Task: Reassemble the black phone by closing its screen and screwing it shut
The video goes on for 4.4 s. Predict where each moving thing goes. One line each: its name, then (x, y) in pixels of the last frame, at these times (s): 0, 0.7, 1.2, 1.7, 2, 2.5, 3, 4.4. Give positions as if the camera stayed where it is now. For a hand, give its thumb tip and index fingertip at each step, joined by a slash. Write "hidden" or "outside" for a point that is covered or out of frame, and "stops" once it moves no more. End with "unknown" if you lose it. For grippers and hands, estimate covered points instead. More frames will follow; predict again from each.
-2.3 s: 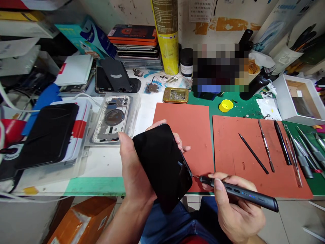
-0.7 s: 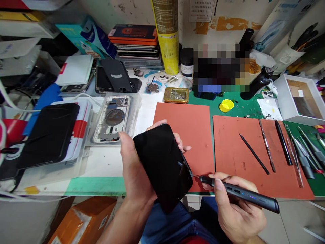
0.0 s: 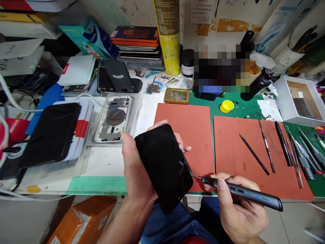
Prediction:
black smartphone: (164, 166) (164, 166) (164, 166) (164, 166) (164, 166) (164, 166) (164, 166) (173, 183)
dark pen-style electric screwdriver: (242, 192) (240, 193) (240, 193) (240, 193) (240, 193) (240, 193) (240, 193) (275, 212)
left hand: (121, 128)/(167, 123) (122, 128)/(167, 125) (121, 126)/(167, 125) (123, 126)/(167, 125) (123, 126)/(167, 124) (123, 127)/(167, 124) (123, 126)/(167, 125) (131, 133)/(180, 136)
right hand: (217, 182)/(229, 184) (215, 181)/(226, 183) (215, 182)/(226, 183) (216, 182)/(226, 184) (216, 182)/(226, 184) (216, 182)/(226, 184) (216, 182)/(227, 184) (261, 206)/(255, 197)

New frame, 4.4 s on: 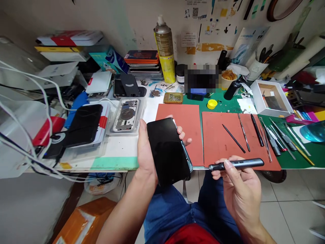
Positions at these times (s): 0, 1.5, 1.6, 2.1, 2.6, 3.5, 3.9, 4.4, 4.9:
black smartphone: (168, 152) (165, 144) stops
dark pen-style electric screwdriver: (236, 165) (213, 148) stops
left hand: (140, 118)/(172, 119) (137, 117)/(167, 115) stops
right hand: (226, 161)/(226, 161) (202, 142)/(204, 150) stops

